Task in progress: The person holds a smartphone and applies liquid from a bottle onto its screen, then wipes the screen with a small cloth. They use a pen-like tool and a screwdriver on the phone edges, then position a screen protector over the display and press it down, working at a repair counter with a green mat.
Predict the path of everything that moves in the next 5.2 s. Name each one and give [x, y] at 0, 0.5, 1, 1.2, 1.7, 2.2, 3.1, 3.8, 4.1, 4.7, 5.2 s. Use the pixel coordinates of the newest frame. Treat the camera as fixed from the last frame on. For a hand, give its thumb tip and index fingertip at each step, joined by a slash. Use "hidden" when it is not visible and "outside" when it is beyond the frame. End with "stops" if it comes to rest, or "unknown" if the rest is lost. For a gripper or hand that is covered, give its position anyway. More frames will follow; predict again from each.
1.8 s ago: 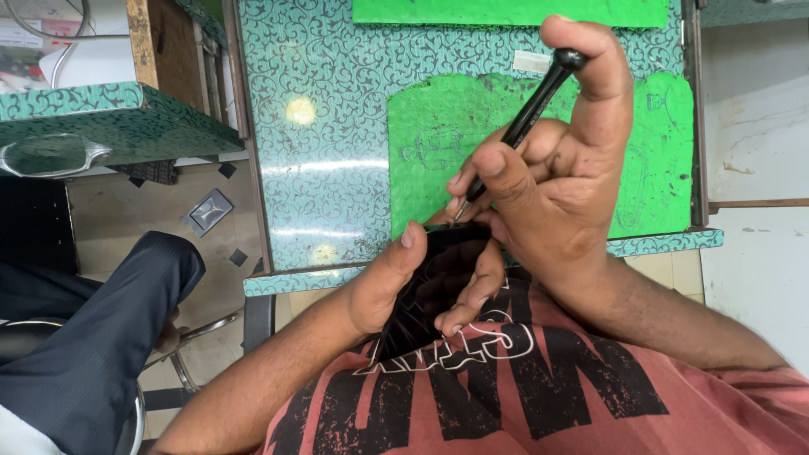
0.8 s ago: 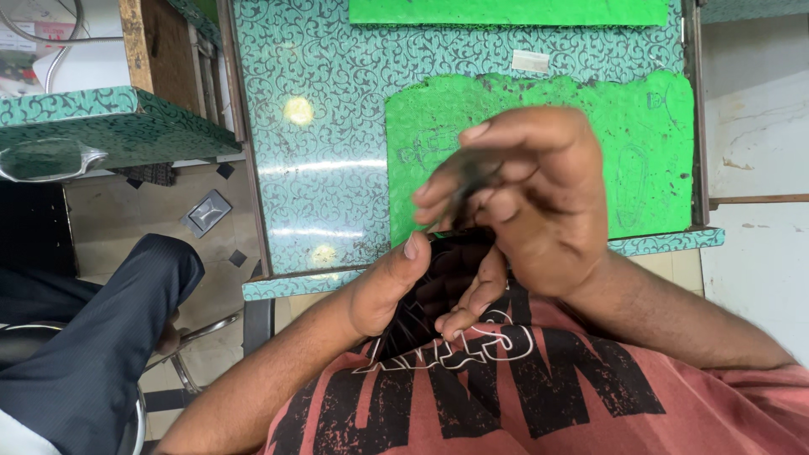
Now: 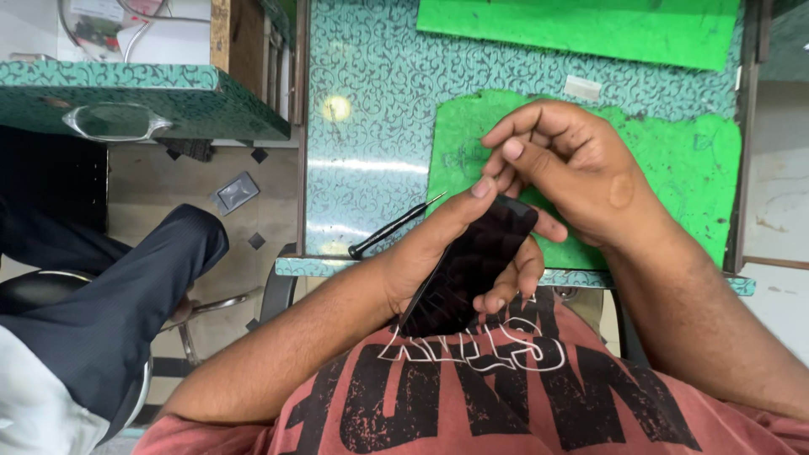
black smartphone: [470, 265] [500, 305] [462, 300] [473, 300] [473, 307] [472, 314] [469, 300] [483, 279] [482, 271] [483, 269] [477, 298]
black screwdriver: [393, 226] [382, 233] [619, 61] [620, 132] [599, 177] [602, 191] [594, 165] [612, 141] [619, 139] [628, 127] [633, 143]
left hand: [485, 171]/[554, 238] [452, 319]/[557, 311] [432, 297]/[540, 288] [444, 289]/[550, 284] [446, 283]/[546, 256] [440, 295]/[543, 308] [453, 232]/[541, 291] [441, 293]/[520, 214] [430, 272]/[517, 214] [425, 281]/[510, 205] [462, 280]/[521, 189]
right hand: [508, 147]/[491, 143] [413, 238]/[398, 215] [609, 85]/outside [577, 184]/outside [553, 220]/[703, 41] [557, 231]/[705, 57] [540, 209]/[673, 52] [575, 162]/[658, 78] [587, 156]/[675, 72] [592, 145]/[704, 56] [590, 173]/[744, 50]

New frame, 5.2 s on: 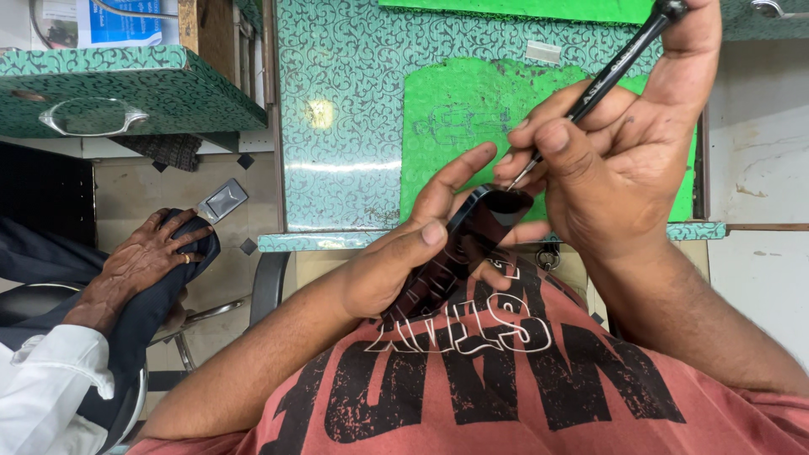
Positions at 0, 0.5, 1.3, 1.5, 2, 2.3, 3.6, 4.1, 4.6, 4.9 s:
black smartphone: [455, 253] [444, 265] [448, 275] [444, 271] [443, 272] [439, 261] [538, 133] [543, 136] [531, 137] [524, 138]
black screwdriver: [594, 94] [573, 118] [612, 143] [619, 133] [579, 35] [578, 35] [585, 44] stops
left hand: [434, 227]/[492, 149] [411, 247]/[514, 205] [414, 255]/[527, 232] [409, 250]/[523, 230] [401, 250]/[520, 226] [399, 236]/[512, 207] outside outside unknown
right hand: [550, 119]/outside [533, 144]/[634, 35] [571, 177]/[678, 31] [549, 187]/[677, 1] [570, 63]/[575, 33] [587, 65]/[593, 36] [547, 139]/[533, 108] [550, 139]/[541, 108] [541, 144]/[530, 113] [533, 144]/[521, 111]

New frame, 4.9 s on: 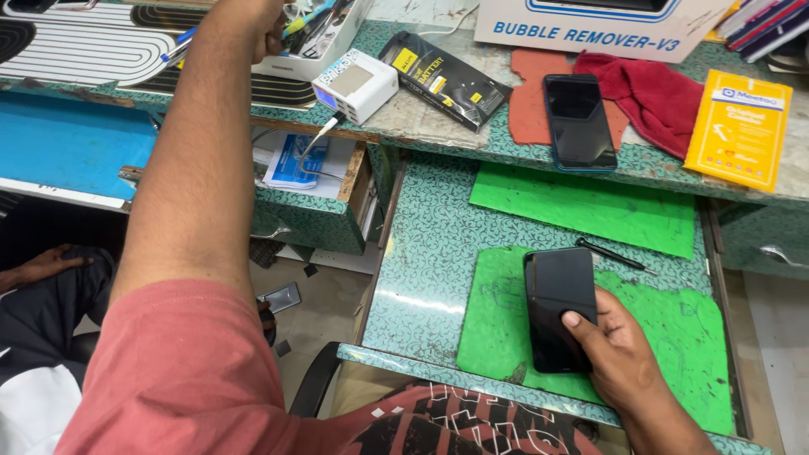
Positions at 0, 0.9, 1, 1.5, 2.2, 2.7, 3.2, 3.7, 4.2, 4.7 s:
black smartphone: [561, 310] [558, 316] [552, 312] [551, 300] [527, 293] [548, 360] [541, 376] [538, 383] [518, 383] [522, 317]
white and grey screwdriver: hidden [514, 173] [528, 189] [617, 298] [668, 277] [704, 289] [684, 290] [671, 298] [633, 236] [597, 260]
left hand: outside/[299, 10] [479, 195]/[489, 182] [511, 268]/[528, 233] [542, 298]/[539, 274] [538, 307]/[570, 262] [572, 367]/[613, 356] [573, 376]/[615, 377] [570, 381]/[610, 388] [552, 370]/[588, 371] [540, 290]/[576, 278]
right hand: [569, 317]/[559, 286] [564, 334]/[554, 294] [563, 330]/[552, 292] [554, 321]/[553, 293] [663, 271]/[735, 216] [661, 292]/[804, 216] [635, 296]/[776, 213] [626, 302]/[742, 217] [610, 255]/[656, 205] [588, 302]/[558, 297]

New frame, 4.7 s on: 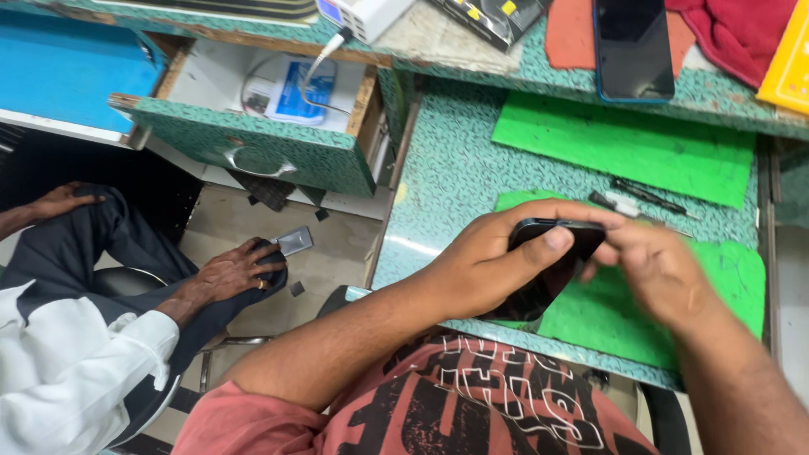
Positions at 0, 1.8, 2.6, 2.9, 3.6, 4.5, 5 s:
black smartphone: [544, 268] [563, 239] [639, 195] [607, 215] [531, 255] [540, 255] [544, 257]
red and black screwdriver: hidden hidden hidden hidden [705, 136] [662, 163] [666, 161]
left hand: [568, 239]/[608, 227] outside [582, 213]/[617, 140] [622, 233]/[626, 207] [571, 230]/[614, 220] [572, 252]/[620, 242] [575, 251]/[620, 245]
right hand: [614, 254]/[580, 248] [580, 250]/[564, 216] [629, 230]/[628, 198] [610, 238]/[610, 209] [710, 120]/[799, 57] [658, 154]/[734, 81] [650, 162]/[723, 78]

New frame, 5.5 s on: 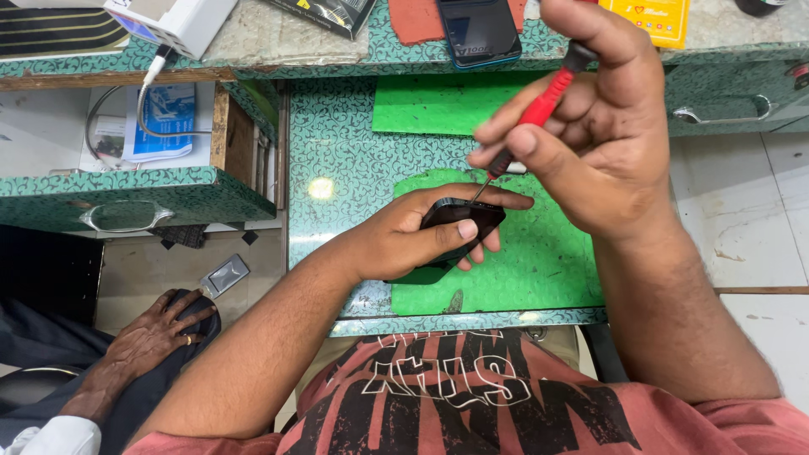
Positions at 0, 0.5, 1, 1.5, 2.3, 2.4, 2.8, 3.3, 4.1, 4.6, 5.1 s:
black smartphone: [455, 235] [455, 236] [454, 234] [466, 225] [474, 182] [475, 184] [470, 193] [467, 194] [461, 200] stops
red and black screwdriver: [533, 116] [541, 118] [546, 115] [518, 152] stops
left hand: [477, 224]/[521, 202] [478, 226]/[521, 205] [477, 225]/[522, 203] [488, 219]/[528, 195] [401, 94]/[400, 43] [313, 27]/outside outside outside outside outside outside
right hand: [519, 139]/[561, 25] [525, 135]/[575, 16] [529, 131]/[590, 12] [519, 165]/[503, 136] [491, 192]/[469, 167] [491, 191]/[470, 166] [488, 192]/[468, 179] [484, 196]/[462, 180] [477, 201]/[455, 187] [473, 201]/[452, 187] [470, 201]/[449, 187]

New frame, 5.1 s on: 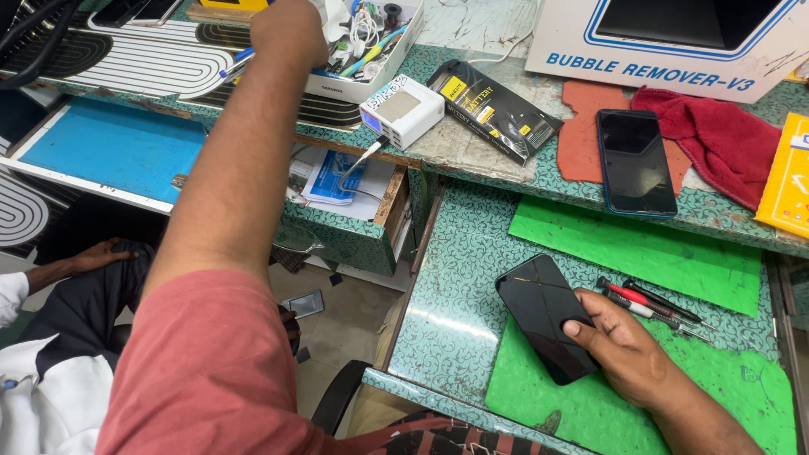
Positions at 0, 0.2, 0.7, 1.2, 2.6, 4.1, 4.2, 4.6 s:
black smartphone: [550, 318] [550, 318] [548, 318] [553, 313] [555, 331] [569, 321] stops
left hand: [324, 48]/[313, 24] [325, 58]/[312, 32] [333, 36]/[328, 19] unknown

